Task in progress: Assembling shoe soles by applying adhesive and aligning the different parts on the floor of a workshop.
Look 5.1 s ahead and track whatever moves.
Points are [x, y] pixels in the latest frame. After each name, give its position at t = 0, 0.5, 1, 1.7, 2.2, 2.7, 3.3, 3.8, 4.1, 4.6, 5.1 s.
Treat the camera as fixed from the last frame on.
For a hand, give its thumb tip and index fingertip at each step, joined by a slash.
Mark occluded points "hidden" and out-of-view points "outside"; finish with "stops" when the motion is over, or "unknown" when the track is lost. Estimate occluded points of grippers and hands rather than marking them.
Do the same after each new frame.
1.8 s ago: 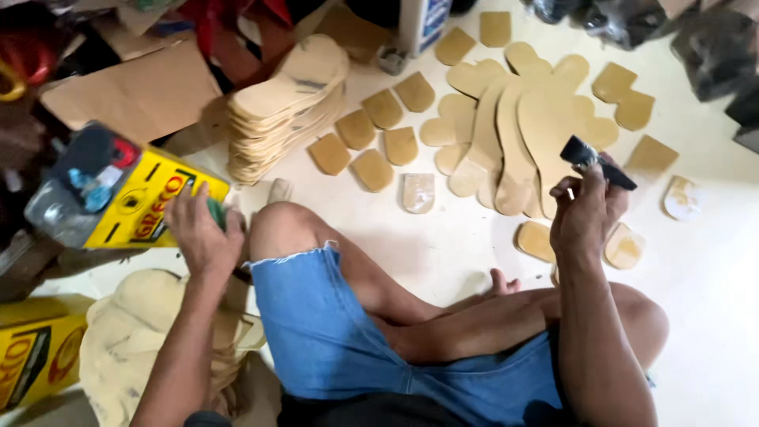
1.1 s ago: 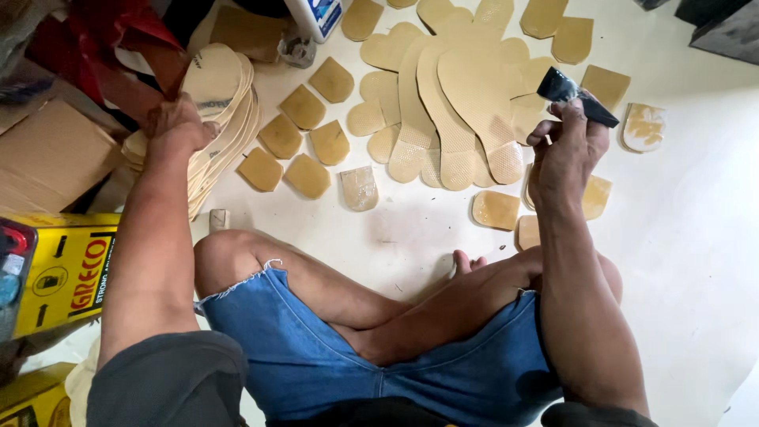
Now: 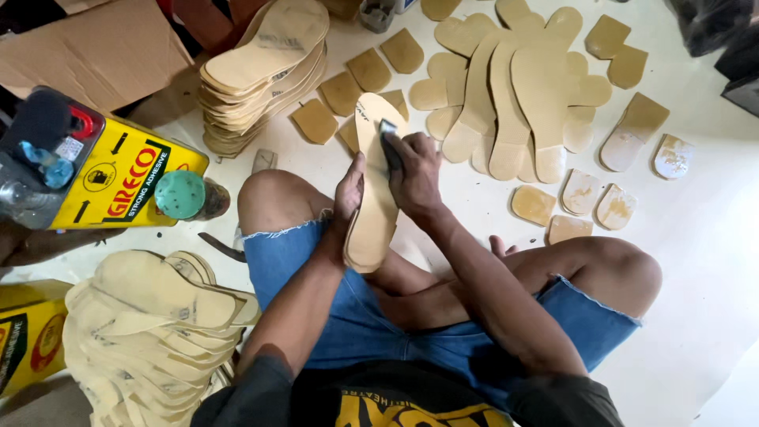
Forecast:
black glue brush: [395, 142] [398, 178] [396, 183] [396, 186] [444, 135] [395, 175] [388, 182] [407, 158] [404, 174] [419, 154] [416, 153]
small bunch of tan insoles: [375, 184] [372, 175] [372, 177] [384, 167] [406, 203] [373, 194] [365, 182] [361, 182] [346, 174] [253, 45] [260, 46]
left hand: [365, 151]/[385, 142] [355, 140]/[372, 132] [356, 147]/[376, 135] [367, 159]/[376, 146] [409, 191]/[407, 166] [362, 165]/[382, 150] [341, 164]/[370, 150] [341, 163]/[364, 148] [326, 158]/[349, 146] outside [265, 94]/[207, 19]
right hand: [394, 156]/[385, 136] [387, 182]/[382, 190] [391, 182]/[392, 186] [394, 184]/[396, 196] [434, 135]/[430, 130] [393, 179]/[388, 181] [390, 190]/[380, 192] [407, 163]/[415, 169] [408, 175]/[412, 178] [420, 157]/[423, 161] [414, 155]/[412, 149]

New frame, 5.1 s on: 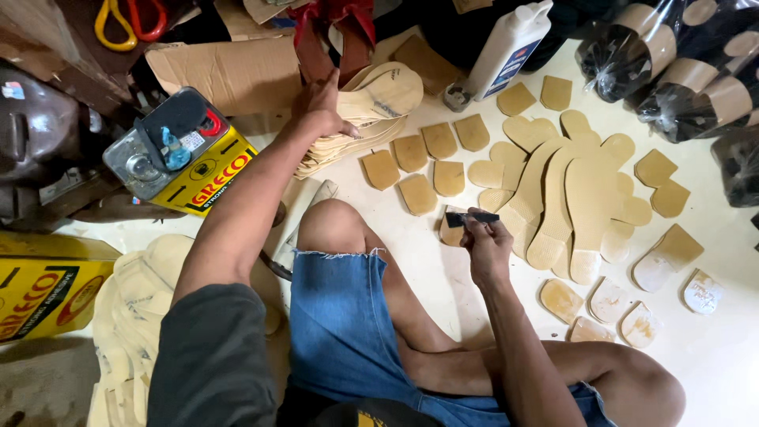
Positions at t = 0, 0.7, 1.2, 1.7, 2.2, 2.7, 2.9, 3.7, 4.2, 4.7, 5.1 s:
black glue brush: [472, 218] [357, 190] [261, 134] [267, 117] [259, 120] [277, 113] [275, 124] [265, 145] [261, 162] [269, 155] [253, 171]
left hand: [357, 134]/[333, 67] [224, 157]/[164, 79] [226, 152]/[178, 80] [221, 157]/[189, 77] [226, 155]/[189, 78] [229, 155]/[189, 76] [226, 155]/[188, 78] [229, 162]/[186, 87] [231, 158]/[184, 81] [229, 162]/[183, 86] [227, 163]/[184, 90]
right hand: [470, 219]/[469, 213] [352, 192]/[349, 192] [251, 138]/[251, 138] [267, 119]/[269, 128] [252, 129]/[249, 128] [278, 115]/[292, 124] [273, 123]/[265, 129] [258, 145]/[255, 148] [271, 164]/[279, 169] [272, 161]/[263, 156] [251, 175]/[256, 188]

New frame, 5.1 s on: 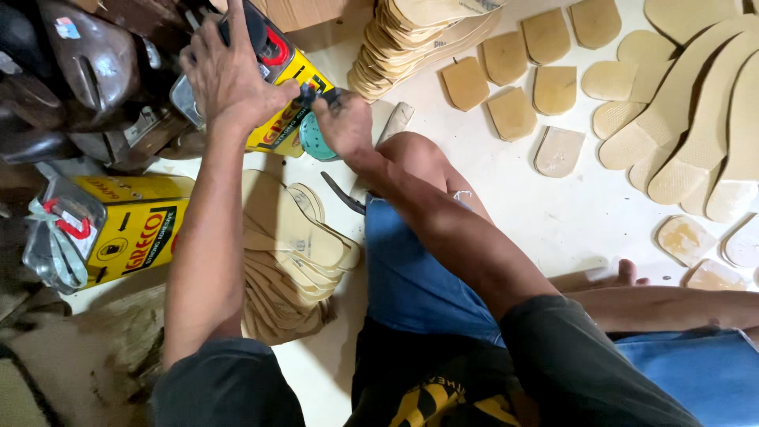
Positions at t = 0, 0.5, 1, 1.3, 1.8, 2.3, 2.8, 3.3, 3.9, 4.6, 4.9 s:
black glue brush: [321, 96] [338, 81] [332, 54] [348, 47] [316, 94] [317, 98] [351, 63] [308, 39] [502, 151] [358, 13] [322, 43]
left hand: [294, 91]/outside [295, 90]/[229, 6] [291, 95]/outside [295, 96]/[226, 4] [295, 95]/[234, 15] [298, 94]/[227, 9] [301, 97]/outside [307, 94]/outside [204, 21]/outside [220, 33]/outside [227, 29]/[226, 2]
right hand: [320, 101]/[326, 117] [338, 82]/[337, 87] [333, 56]/[336, 78] [348, 57]/[339, 63] [316, 97]/[324, 109] [316, 101]/[320, 105] [350, 70]/[355, 55] [304, 51]/[290, 42] [480, 150]/[472, 140] [358, 11]/[351, 8] [313, 48]/[306, 42]

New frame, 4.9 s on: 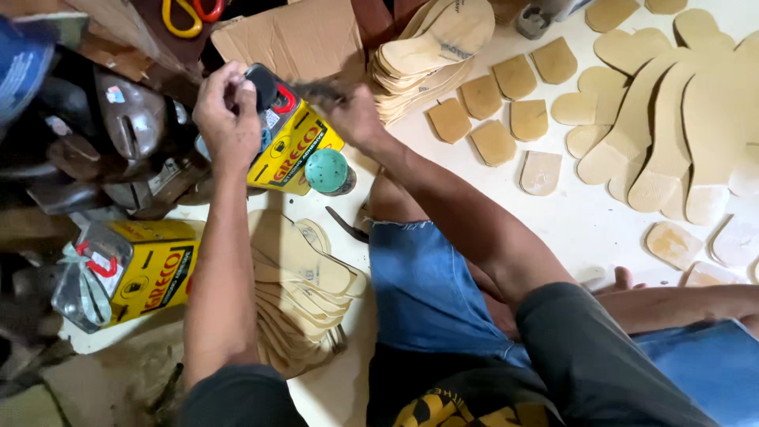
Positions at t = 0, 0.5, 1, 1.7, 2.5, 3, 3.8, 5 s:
black glue brush: [318, 93] [303, 103] stops
left hand: [241, 85]/[241, 66] [152, 82]/[152, 74] [123, 96]/[129, 75] [510, 226]/[521, 216] [494, 186]/[503, 198] [533, 213]/[533, 186] [488, 127]/[467, 134] [470, 197]/[479, 207]
right hand: [311, 97]/[304, 93] [456, 133]/[432, 116] [603, 168]/[544, 151] [527, 261]/[537, 197] [530, 242]/[524, 193] [594, 177]/[585, 158] [580, 233]/[546, 192] [517, 245]/[515, 208]

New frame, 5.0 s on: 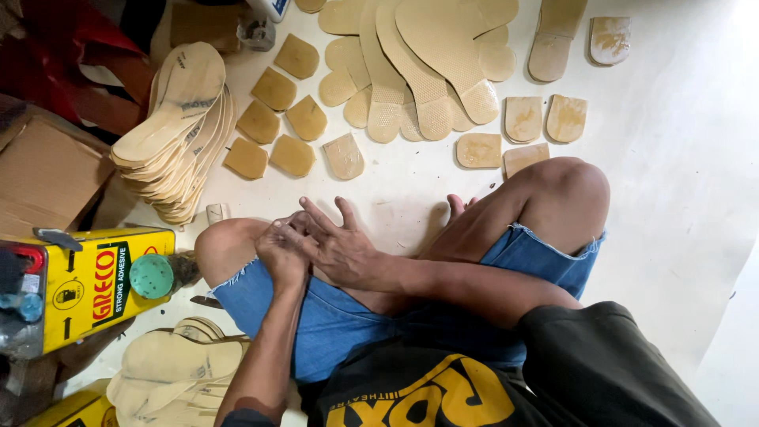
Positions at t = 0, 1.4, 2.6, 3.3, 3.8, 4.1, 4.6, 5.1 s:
left hand: [291, 216]/[306, 219] [310, 172]/[307, 155] [313, 210]/[301, 173] [254, 216]/[247, 183] [347, 203]/[346, 173] [344, 168]/[355, 160] [185, 26]/[172, 27] [198, 17]/[171, 26]
right hand: [314, 248]/[275, 226] [309, 206]/[294, 187] [345, 230]/[324, 205] [302, 242]/[283, 218] [357, 184]/[336, 179] [383, 156]/[357, 157] [332, 187]/[322, 208] [329, 189]/[323, 209]

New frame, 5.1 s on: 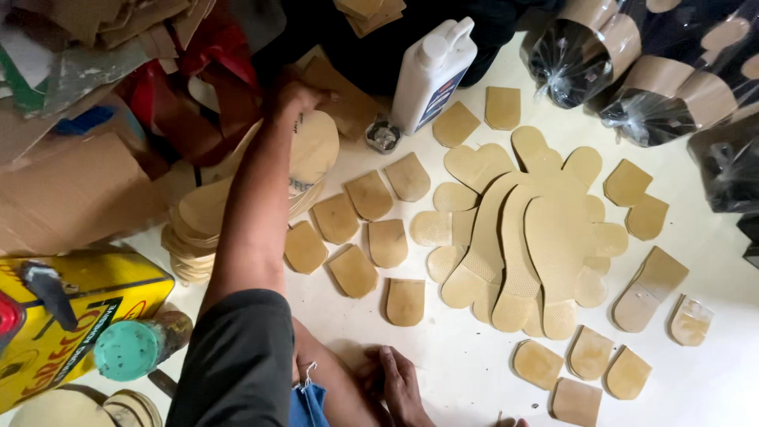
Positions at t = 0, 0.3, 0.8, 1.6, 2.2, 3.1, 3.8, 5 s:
stack of brown rectangular sole sheets: [338, 96] [339, 92] [323, 83] [364, 295] [373, 379] [380, 373] [382, 379] [370, 374]
left hand: [341, 100]/[306, 86] [332, 78]/[308, 81] [302, 61]/[286, 59] [312, 254]/[309, 238] [397, 386]/[358, 316] [397, 374]/[369, 312] [402, 395]/[366, 320] outside
right hand: [384, 345]/[364, 356] [385, 344]/[366, 357] [385, 345]/[366, 361] [388, 407]/[414, 342] [395, 401]/[392, 384] [384, 406]/[382, 367] [384, 407]/[383, 365] [386, 396]/[395, 382]

